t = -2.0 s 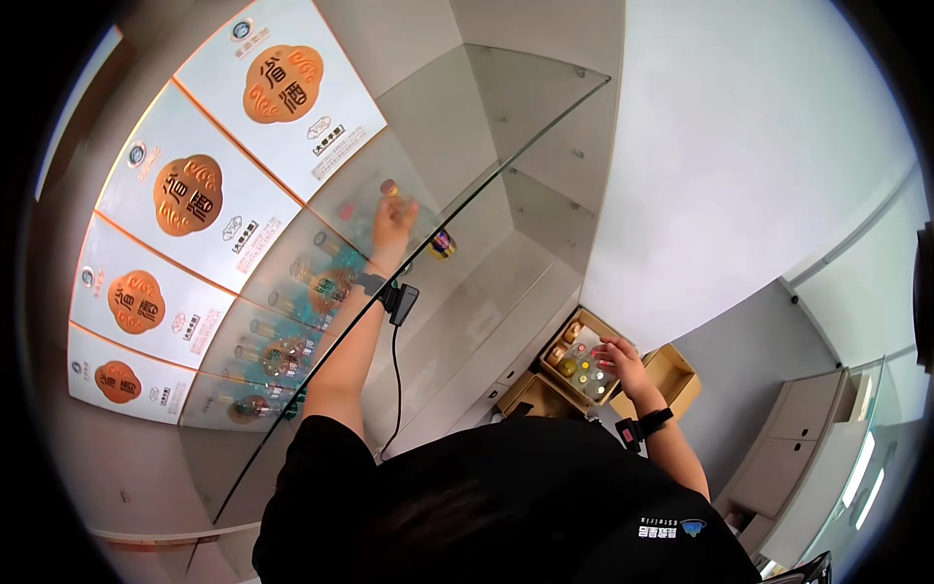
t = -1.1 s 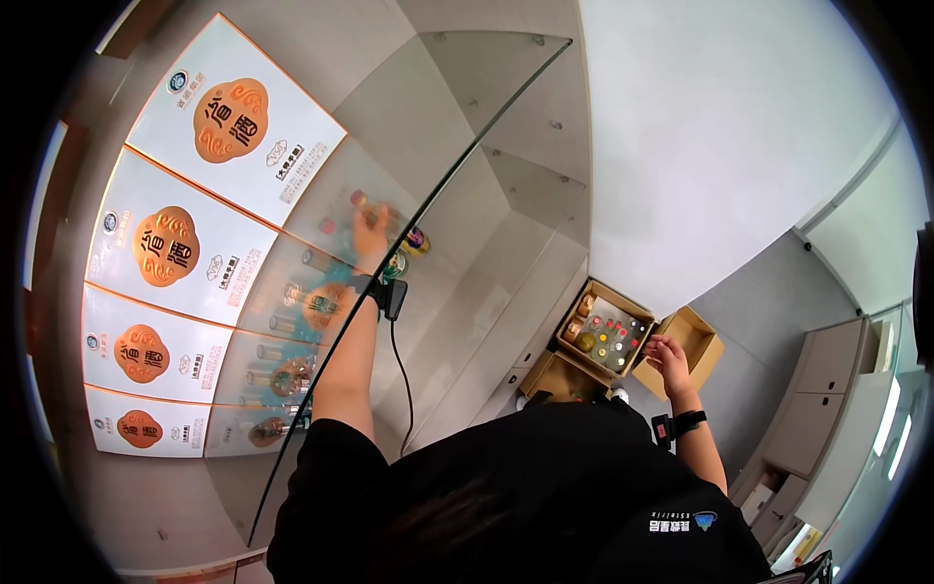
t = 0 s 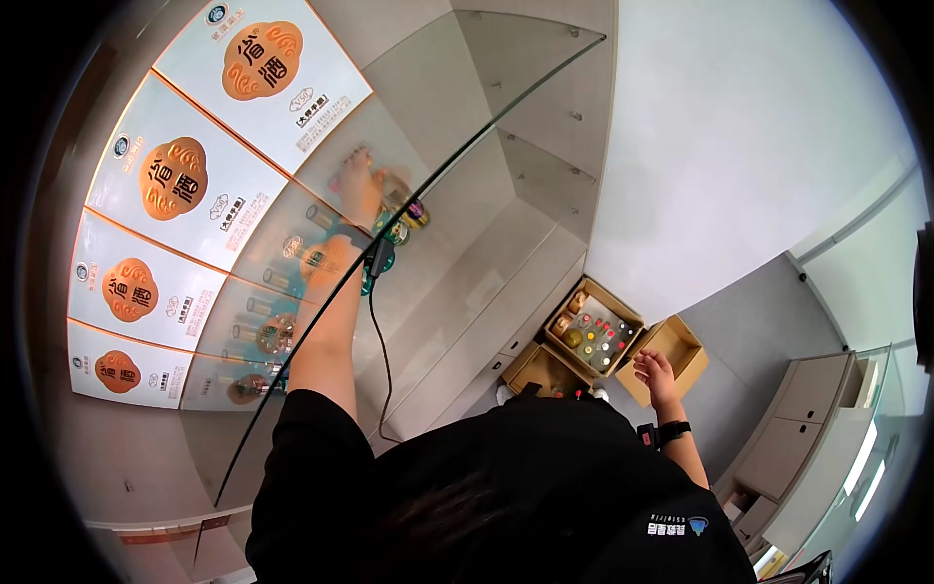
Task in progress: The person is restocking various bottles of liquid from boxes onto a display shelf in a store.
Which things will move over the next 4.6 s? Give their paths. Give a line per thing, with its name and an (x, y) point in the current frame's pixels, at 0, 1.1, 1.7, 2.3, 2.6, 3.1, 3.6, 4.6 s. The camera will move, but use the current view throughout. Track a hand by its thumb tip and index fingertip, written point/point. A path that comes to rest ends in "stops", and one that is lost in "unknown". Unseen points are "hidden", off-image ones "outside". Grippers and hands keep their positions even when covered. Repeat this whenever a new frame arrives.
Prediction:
clear bottle with orange cap and purple-gold label: hidden (556, 395) (556, 395) (556, 395) (556, 392) (556, 387) (564, 361) (557, 279)
left hand: (382, 167)/(369, 145) (385, 167)/(364, 149) (545, 381)/(550, 373) (521, 456)/(520, 456) (495, 458)/(494, 457) (514, 437)/(515, 436) (554, 388)/(543, 346) (573, 378)/(550, 323)
right hand: (647, 353)/(641, 348) (657, 379)/(650, 377) (619, 379)/(613, 379) (558, 393)/(558, 388) (555, 391)/(555, 389) (565, 384)/(567, 382) (584, 353)/(587, 346) (572, 371)/(553, 299)

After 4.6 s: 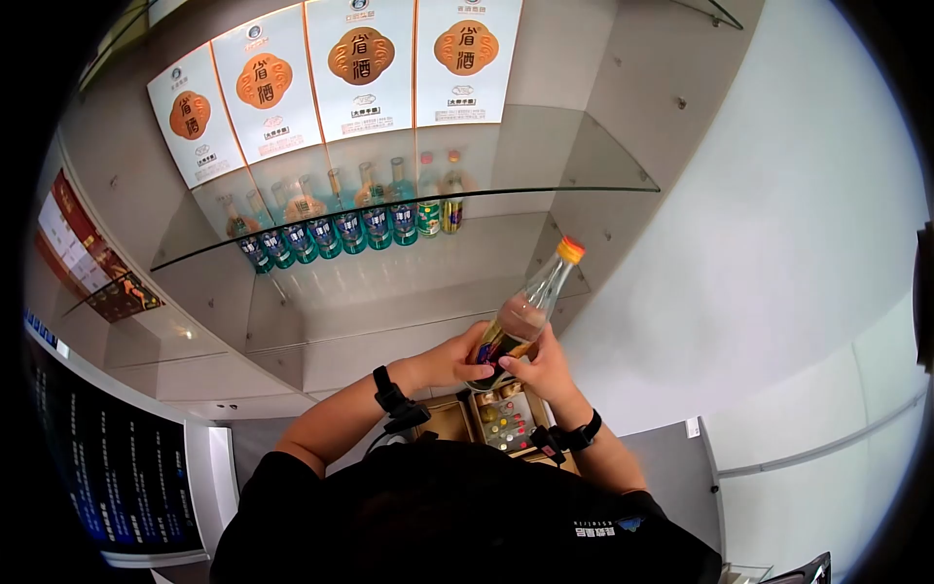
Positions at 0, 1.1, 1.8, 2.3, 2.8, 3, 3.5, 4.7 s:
clear bottle with orange cap and purple-gold label: (522, 317) (483, 269) (515, 329) (516, 330) (506, 247) (490, 221) (485, 200) (486, 196)
left hand: (494, 370)/(502, 330) (478, 267)/(482, 239) (463, 162)/(466, 149) (462, 159)/(466, 149) (417, 247)/(426, 233) (384, 284)/(392, 274) (332, 307)/(336, 300) (354, 302)/(360, 296)
right hand: (498, 360)/(517, 310) (468, 278)/(498, 253) (497, 325)/(530, 313) (497, 328)/(527, 313) (489, 250)/(513, 235) (477, 227)/(497, 210) (472, 207)/(488, 188) (472, 208)/(494, 187)

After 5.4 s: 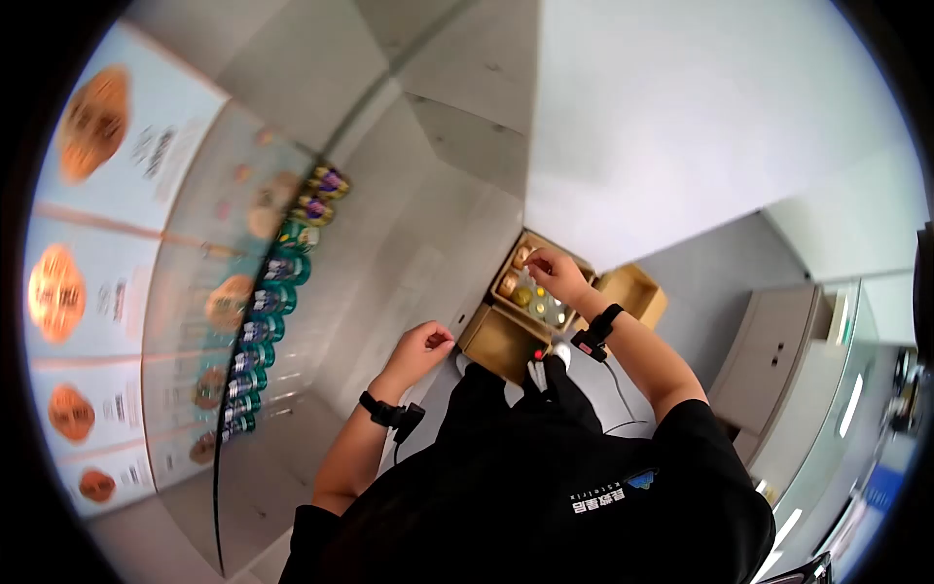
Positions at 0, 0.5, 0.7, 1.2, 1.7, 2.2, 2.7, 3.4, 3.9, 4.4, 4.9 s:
green bottle with red cap: (539, 350) (539, 350) (539, 350) (536, 341) (535, 338) (501, 331) (429, 348) (427, 295) (451, 289) (444, 276) (390, 205)
left hand: (454, 340)/(451, 336) (500, 366)/(496, 364) (492, 380)/(489, 379) (484, 386)/(482, 385) (510, 364)/(512, 346) (488, 347)/(467, 307) (429, 418)/(418, 339) (369, 332)/(399, 298) (435, 289)/(425, 233) (445, 309)/(432, 238) (390, 216)/(350, 171)
right hand: (535, 268)/(531, 265) (547, 342)/(546, 338) (541, 345)/(540, 340) (536, 344)/(536, 343) (553, 339)/(550, 334) (531, 369)/(517, 351) (405, 357)/(386, 293) (416, 333)/(407, 273) (438, 318)/(432, 268) (460, 340)/(442, 273) (534, 323)/(533, 276)

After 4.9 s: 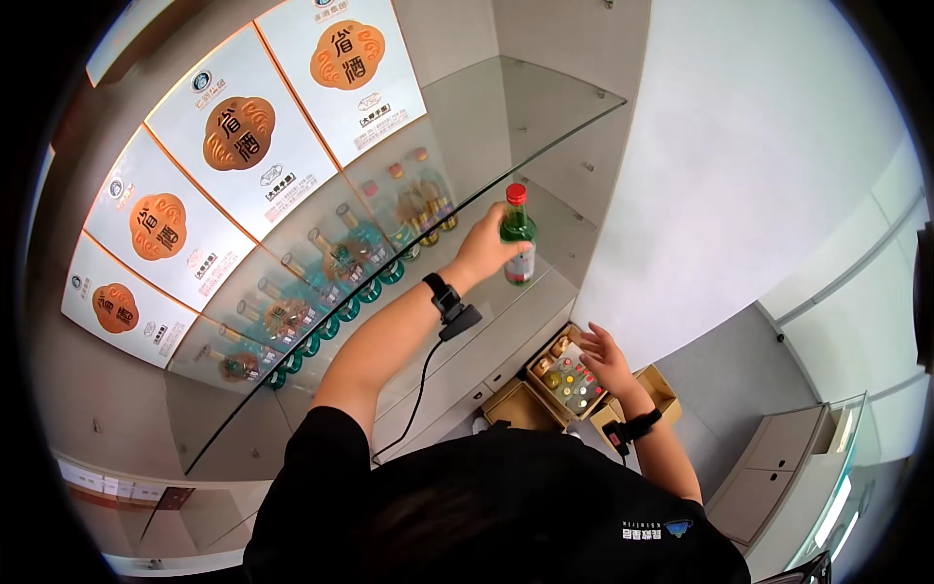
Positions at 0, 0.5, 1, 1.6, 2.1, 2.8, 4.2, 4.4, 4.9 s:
green bottle with red cap: (518, 238) (483, 196) (465, 188) (463, 184) (460, 183) (456, 178) (450, 182) stops
left hand: (526, 238)/(512, 202) (491, 191)/(472, 167) (476, 181)/(454, 164) (477, 176)/(456, 161) (471, 173)/(442, 146) (462, 165)/(453, 133) (553, 377)/(565, 377) (538, 419)/(547, 420) (501, 443)/(507, 442)
right hand: (584, 357)/(592, 324) (637, 402)/(644, 383) (660, 414)/(668, 398) (654, 421)/(660, 408) (648, 430)/(651, 417) (650, 432)/(652, 422) (617, 409)/(614, 404) (596, 403)/(593, 400) (568, 393)/(568, 389)

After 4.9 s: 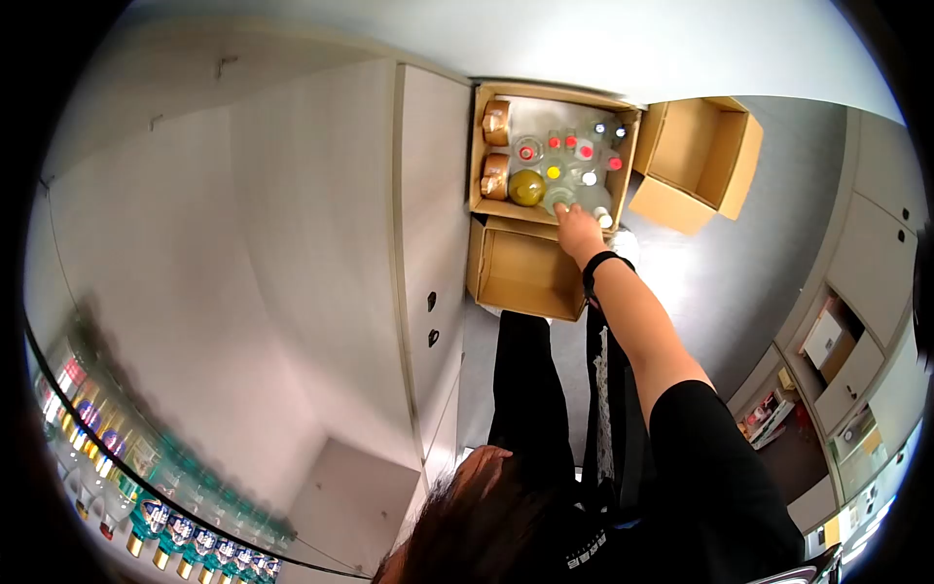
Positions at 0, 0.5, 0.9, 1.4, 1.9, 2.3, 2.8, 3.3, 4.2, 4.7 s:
clear bottle with gold cap and red label: (559, 200) (572, 203) (606, 261) outside hidden hidden hidden hidden hidden hidden
left hand: (502, 460)/(509, 452) (500, 467)/(503, 459) (505, 498)/(512, 489) outside unknown
right hand: (572, 217)/(566, 206) (568, 219)/(570, 204) (650, 294)/(656, 276) unknown

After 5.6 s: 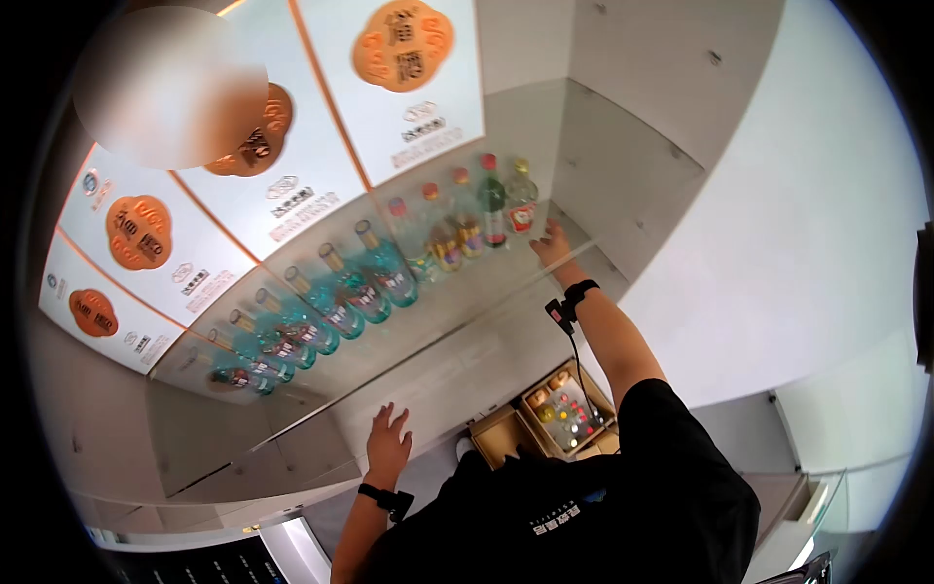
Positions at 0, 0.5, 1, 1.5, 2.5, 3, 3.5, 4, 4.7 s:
frosted white bottle with gold cap: hidden (567, 434) (567, 434) (567, 427) (610, 426) (606, 438) (599, 386) (555, 378) (561, 230)
left hand: (407, 428)/(400, 405) (496, 433)/(507, 424) (522, 472)/(522, 471) (484, 487)/(479, 490) (554, 456)/(562, 439) (570, 434)/(575, 394) (549, 389)/(571, 379) (513, 392)/(507, 360) (415, 425)/(415, 402)
right hand: (527, 238)/(542, 217) (644, 397)/(641, 388) (591, 449)/(590, 444) (568, 433)/(570, 432) (629, 440)/(628, 441) (657, 437)/(659, 424) (605, 378)/(617, 333) (537, 400)/(559, 351) (548, 235)/(581, 204)

